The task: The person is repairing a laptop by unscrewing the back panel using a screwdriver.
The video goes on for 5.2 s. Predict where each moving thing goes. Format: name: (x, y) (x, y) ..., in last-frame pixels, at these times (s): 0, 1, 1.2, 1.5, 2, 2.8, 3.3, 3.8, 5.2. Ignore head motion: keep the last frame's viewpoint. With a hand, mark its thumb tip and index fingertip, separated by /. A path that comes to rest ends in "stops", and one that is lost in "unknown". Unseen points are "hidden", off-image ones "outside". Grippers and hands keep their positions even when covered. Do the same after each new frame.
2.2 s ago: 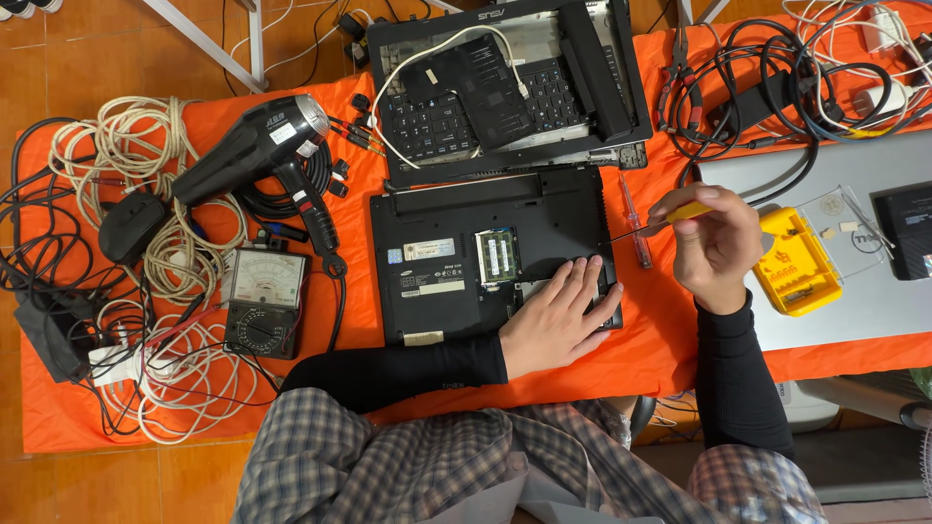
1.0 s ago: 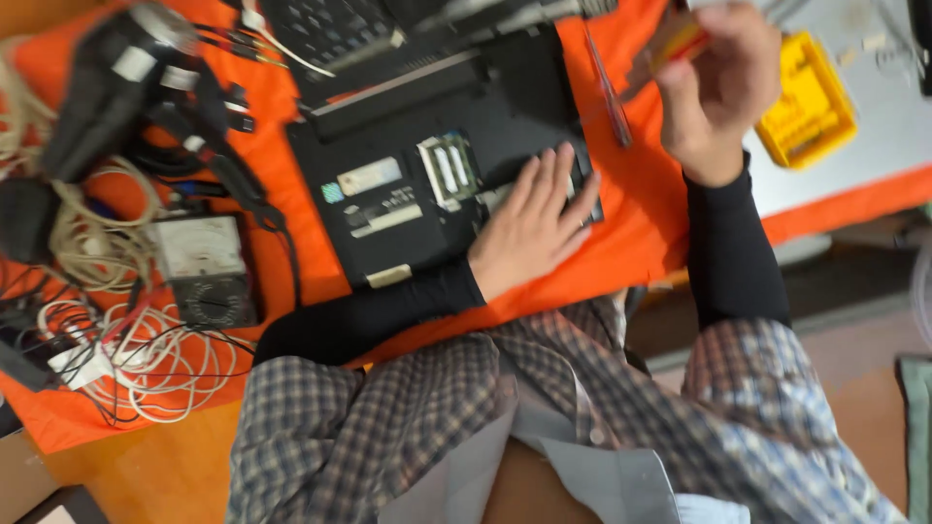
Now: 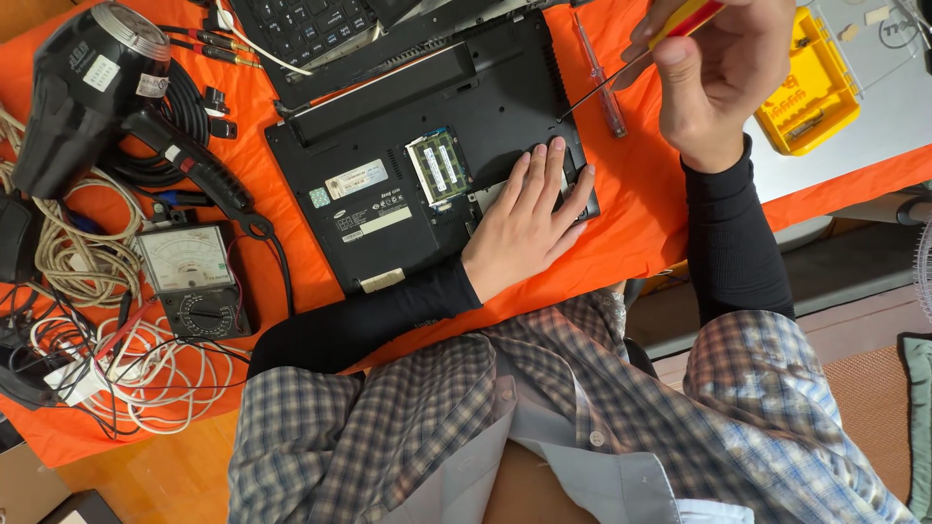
yellow and red handled screwdriver: (663, 38) (647, 67) (647, 68) (652, 67) (653, 56) (667, 62) (653, 82) (648, 86) (654, 74)
left hand: (582, 222)/(582, 163) (579, 234)/(581, 171) (578, 237)/(582, 175) (576, 240)/(581, 177) (578, 240)/(581, 178) (580, 235)/(581, 176) (576, 245)/(580, 184) (575, 248)/(580, 186) (572, 241)/(573, 181)
right hand: (659, 51)/outside (658, 66)/(703, 20) (660, 66)/(705, 24) (663, 65)/(710, 26) (657, 45)/outside (668, 65)/(723, 20) (668, 78)/(721, 47) (663, 83)/(720, 50) (650, 85)/(712, 39)

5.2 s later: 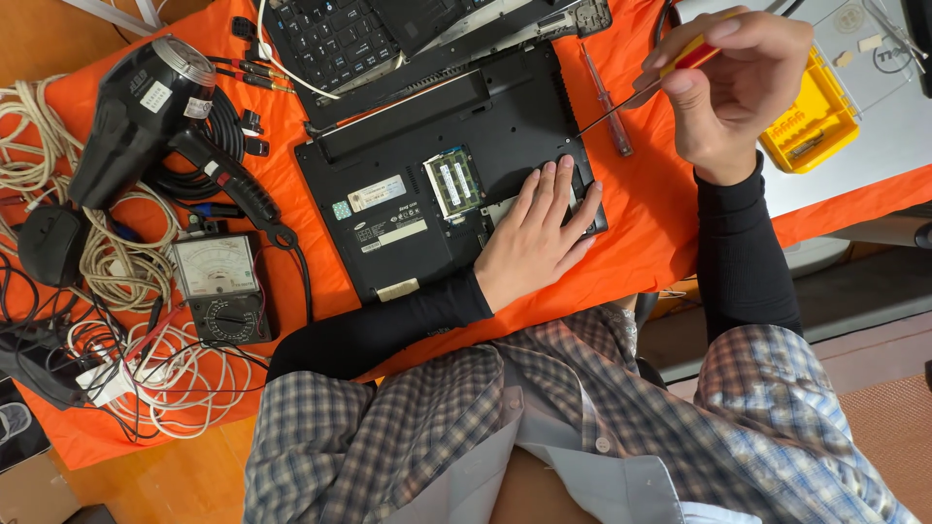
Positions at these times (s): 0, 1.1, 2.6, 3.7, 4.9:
yellow and red handled screwdriver: (668, 70) (656, 86) (647, 118) (652, 116) (666, 86)
left hand: (589, 238)/(590, 179) (588, 238)/(590, 180) (594, 254)/(598, 195) (587, 229)/(577, 185) (590, 213)/(581, 178)
right hand: (665, 80)/(722, 36) (652, 98)/(707, 60) (660, 108)/(672, 74) (654, 106)/(672, 83) (689, 77)/(708, 32)

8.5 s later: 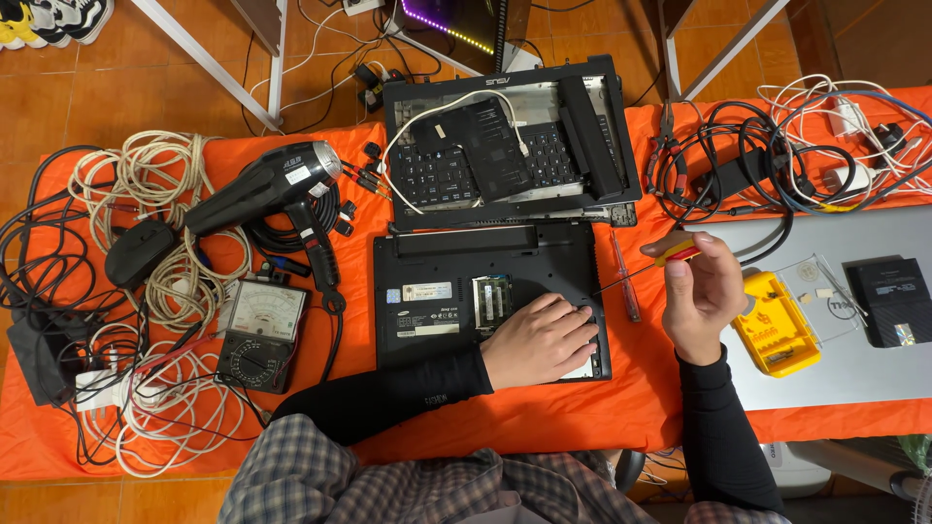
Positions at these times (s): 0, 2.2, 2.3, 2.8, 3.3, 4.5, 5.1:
yellow and red handled screwdriver: (660, 261) (655, 265) (655, 266) (663, 259) (670, 253) (634, 304) (649, 288)
right hand: (673, 262)/(694, 233) (660, 268)/(683, 242) (660, 267)/(685, 243) (664, 254)/(698, 228) (673, 244)/(714, 212) (633, 299)/(648, 290) (645, 289)/(667, 279)

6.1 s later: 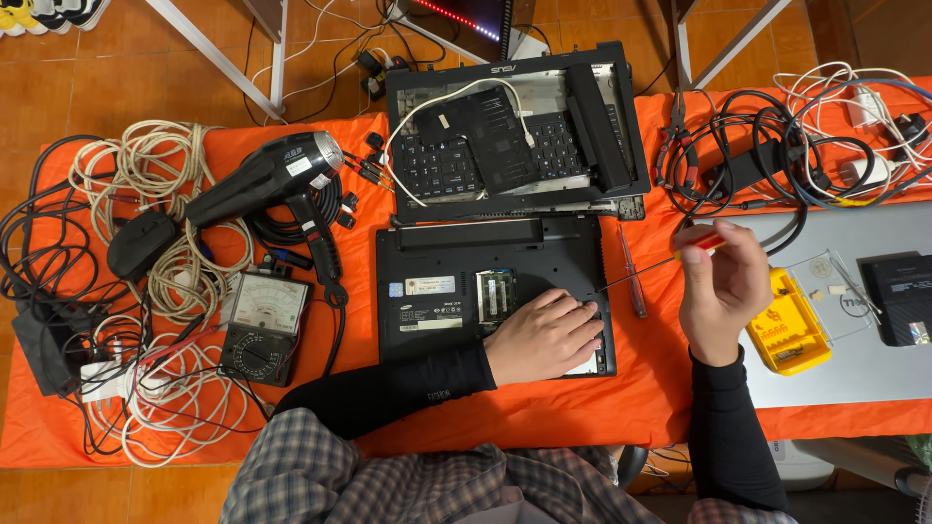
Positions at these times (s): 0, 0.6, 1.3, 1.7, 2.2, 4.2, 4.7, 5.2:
yellow and red handled screwdriver: (679, 255) (679, 256) (674, 260) (671, 266) (654, 289) (646, 316) (642, 319) (638, 311)
left hand: (594, 345)/(590, 324) (592, 344)/(589, 323) (593, 345)/(590, 324) (593, 345)/(590, 324) (594, 346)/(591, 324) (639, 331)/(649, 307) stops
right hand: (691, 247)/(713, 228) (692, 252)/(714, 231) (685, 257)/(709, 235) (694, 266)/(711, 240) (659, 292)/(673, 277) unknown

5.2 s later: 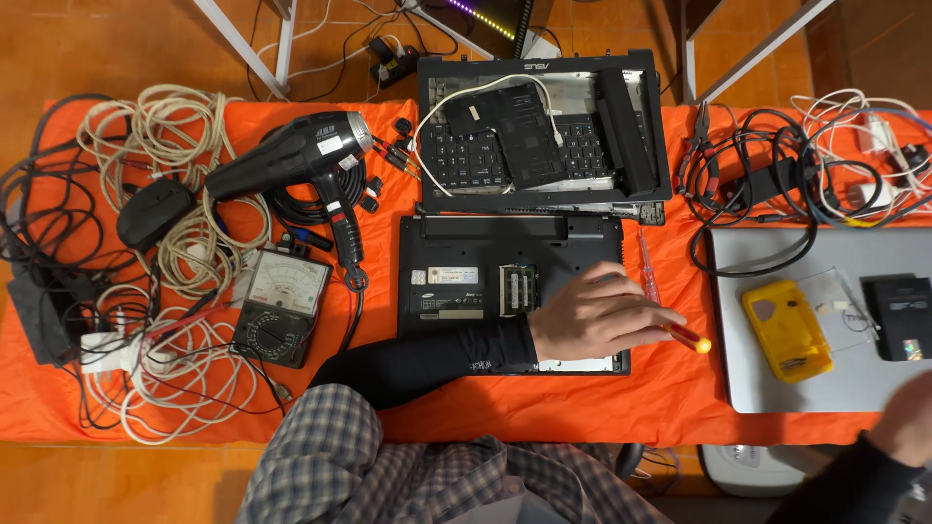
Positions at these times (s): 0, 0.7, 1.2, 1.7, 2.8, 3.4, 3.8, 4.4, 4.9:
yellow and red handled screwdriver: (668, 326) (667, 309) (684, 302) (681, 298) (687, 296) (696, 292) (692, 299) (684, 298) (685, 295)
left hand: (665, 342)/(677, 321) (638, 311)/(644, 279) (599, 289)/(613, 282) (600, 293)/(609, 289) stops

